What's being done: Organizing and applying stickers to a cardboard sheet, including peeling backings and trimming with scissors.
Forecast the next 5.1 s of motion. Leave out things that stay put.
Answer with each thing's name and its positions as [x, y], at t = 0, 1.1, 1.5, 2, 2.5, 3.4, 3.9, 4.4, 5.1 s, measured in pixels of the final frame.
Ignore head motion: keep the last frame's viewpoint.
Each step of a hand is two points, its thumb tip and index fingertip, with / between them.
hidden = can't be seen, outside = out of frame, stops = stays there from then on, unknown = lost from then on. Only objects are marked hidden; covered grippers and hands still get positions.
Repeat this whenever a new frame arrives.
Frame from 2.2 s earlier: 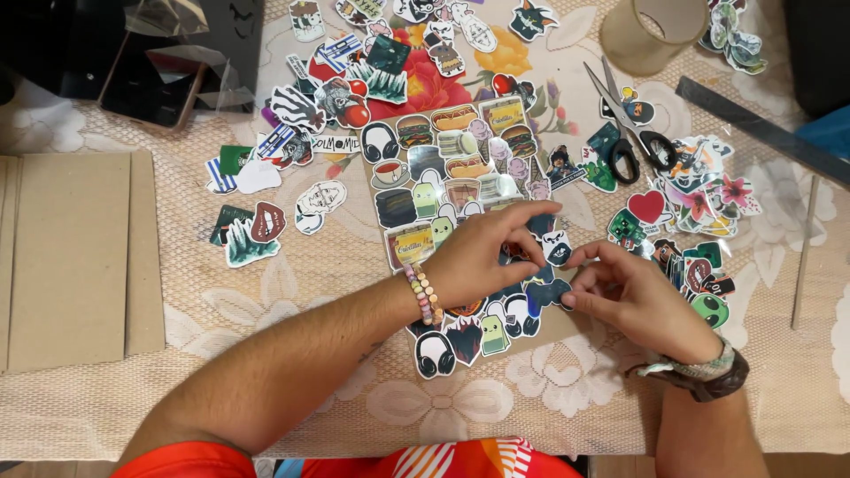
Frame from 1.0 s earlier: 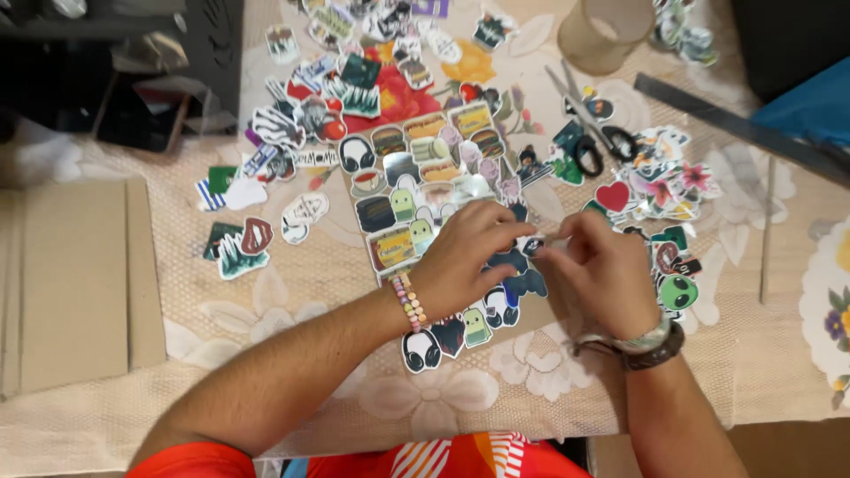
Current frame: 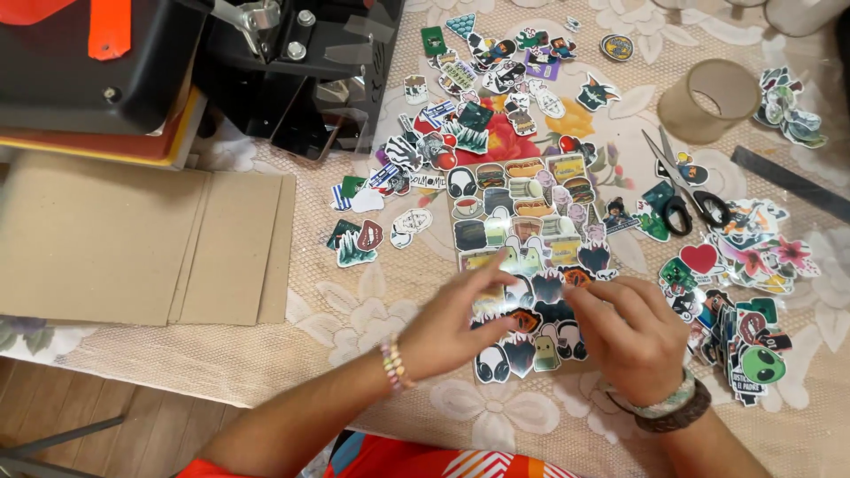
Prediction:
white sticker with black interlocking rings: [401, 238] hidden hidden [570, 374] [579, 378] [575, 302] [619, 354] [618, 346] [616, 344]
left hand: [512, 319]/[517, 278] [407, 246]/[396, 224] [417, 215]/[423, 214] [562, 360]/[563, 357] [567, 364]/[570, 361] [575, 319]/[571, 291] [572, 363]/[595, 327] [570, 402]/[590, 347] [572, 418]/[594, 343]
right hand: [575, 295]/[569, 288] [663, 263]/[668, 256] [679, 268]/[690, 255] [614, 445]/[584, 386] [605, 428]/[581, 376] [588, 312]/[592, 306] [629, 361]/[626, 353] [619, 352]/[632, 333] [622, 348]/[635, 345]

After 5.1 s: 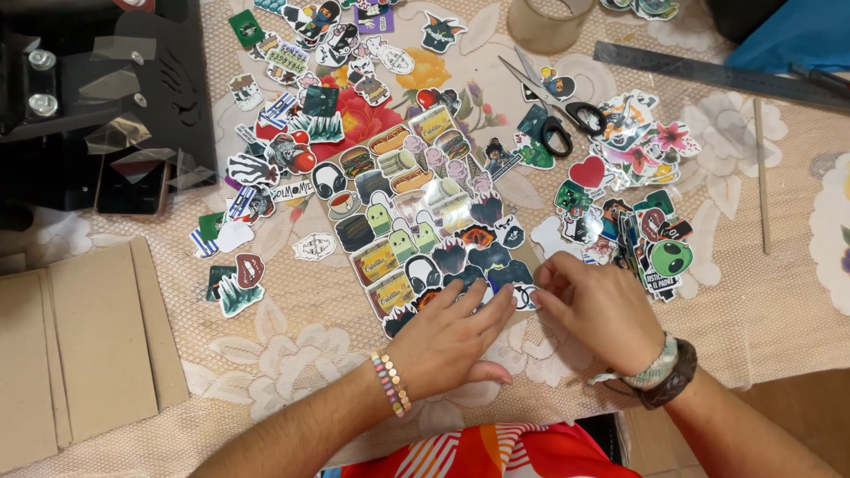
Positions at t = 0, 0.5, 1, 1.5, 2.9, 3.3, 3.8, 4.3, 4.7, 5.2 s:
sticker-covered cardboard sheet: [428, 228] [428, 228] [428, 228] [432, 244] [450, 105] [456, 107] [465, 96] [315, 150] [409, 225] [459, 291]
white sticker with black interlocking rings: [525, 297] [521, 299] [478, 252] stops
left hand: [510, 381]/[510, 300] [507, 384]/[514, 298] [261, 285]/[305, 266] [367, 262]/[364, 238] [357, 222]/[348, 198] [366, 226]/[355, 196] [358, 221]/[301, 165] [387, 243]/[380, 231] [351, 285]/[357, 245] [350, 304]/[358, 278]
right hand: [538, 294]/[549, 287] [521, 296]/[549, 291] [553, 244]/[543, 210] [534, 238]/[539, 197] [508, 220]/[512, 201] [528, 193]/[528, 180] [506, 233]/[523, 202] [397, 312]/[384, 280] [503, 234]/[523, 155] [519, 257]/[510, 221]

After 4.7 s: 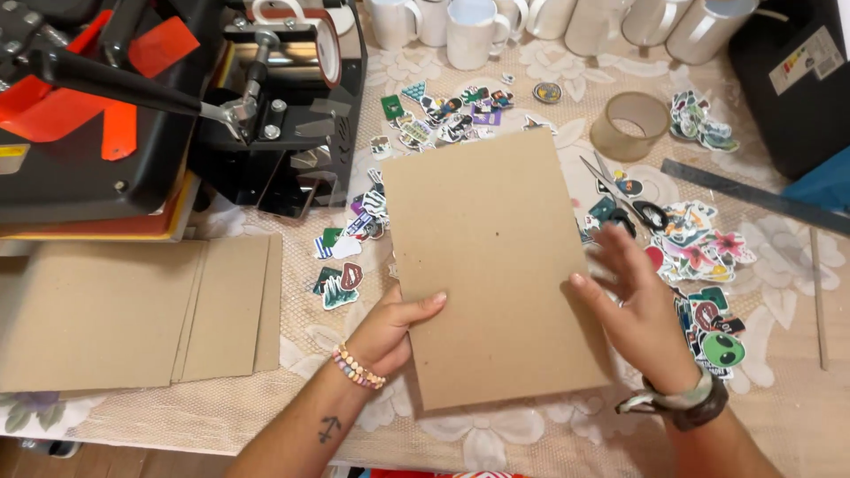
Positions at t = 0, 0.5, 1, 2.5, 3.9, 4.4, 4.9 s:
sticker-covered cardboard sheet: [494, 266] [518, 338] [521, 344] [498, 298] [492, 309] [497, 302] [494, 300]
small white and brown sticker: [381, 146] [381, 146] [381, 146] [381, 146] hidden [595, 359] [586, 319]
left hand: [445, 299]/[450, 273] [432, 320]/[439, 303] [435, 326]/[433, 326] [442, 266]/[437, 245] [386, 129]/[386, 127] [594, 346]/[599, 346] [570, 300]/[574, 295]
right hand: [577, 282]/[600, 226] [578, 317]/[573, 287] [594, 299]/[592, 279] [565, 299]/[561, 269] [632, 273]/[577, 259] [632, 267]/[574, 253] [620, 267]/[573, 254]

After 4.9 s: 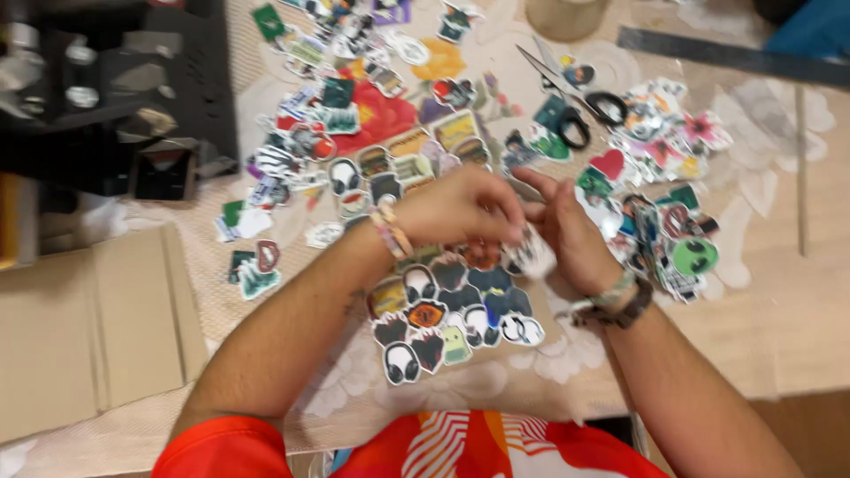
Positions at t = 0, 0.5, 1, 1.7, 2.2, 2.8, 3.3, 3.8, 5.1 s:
small white and brown sticker: [531, 252] [277, 60] [266, 71] stops
dark blue game controller sticker: [507, 304] [507, 304] [507, 304] [504, 295] [505, 298] [513, 297] [520, 293] stops
left hand: [511, 234]/[517, 225] [253, 55]/[258, 40] [343, 155]/[295, 118] [476, 340]/[484, 249] [490, 333]/[489, 247] stops
right hand: [565, 183]/[516, 173] [513, 226]/[514, 179] [521, 225]/[525, 169] [508, 308]/[508, 280] [511, 304]/[513, 288] [520, 297]/[530, 297] [524, 296]/[538, 299] [524, 299]/[538, 293] [526, 303]/[552, 284]

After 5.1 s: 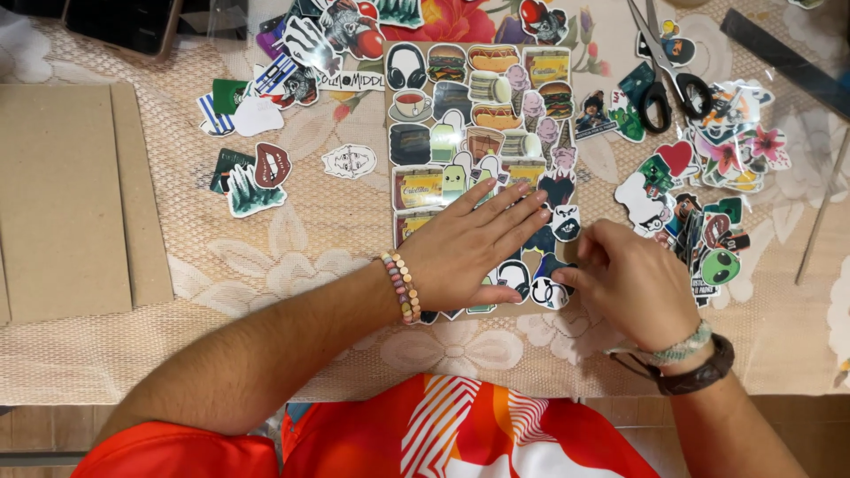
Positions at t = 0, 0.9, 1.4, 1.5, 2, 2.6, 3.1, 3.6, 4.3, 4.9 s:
left hand: [520, 302]/[547, 214] [498, 223]/[529, 162] [485, 211]/[524, 152] [485, 212]/[524, 152] [501, 225]/[527, 182] [525, 250]/[531, 225] [519, 243]/[527, 215] [531, 239]/[529, 229] [529, 238]/[529, 235] [548, 237]/[544, 233]
right hand: [556, 278]/[592, 264] [550, 303]/[563, 290] [550, 253]/[545, 225] [551, 253]/[548, 228] [565, 249]/[569, 232] [573, 240]/[582, 207] [567, 243]/[573, 212] [567, 256]/[579, 224] [576, 248]/[572, 224] [589, 228]/[580, 221]

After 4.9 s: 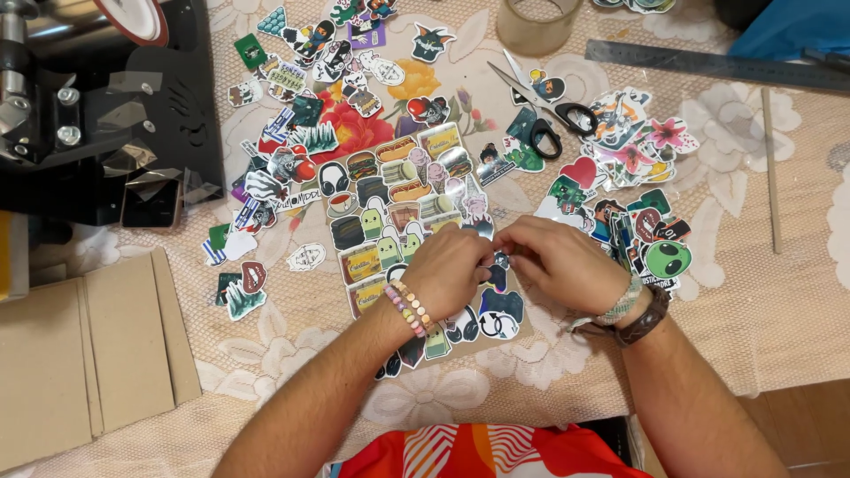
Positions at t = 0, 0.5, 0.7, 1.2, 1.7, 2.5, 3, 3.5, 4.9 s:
left hand: [485, 273]/[482, 271] [486, 276]/[473, 250] [478, 273]/[464, 254] [440, 294]/[437, 289] [442, 298]/[437, 296] [455, 294]/[443, 264] [385, 261]/[372, 252] [440, 370]/[445, 297] [441, 366]/[448, 293]
right hand: [511, 256]/[502, 252] [517, 261]/[498, 246] [512, 262]/[500, 249] [487, 284]/[479, 284] [484, 281]/[471, 276] [483, 280]/[470, 270] [496, 242]/[489, 230] [471, 343]/[468, 302] [460, 331]/[463, 317]

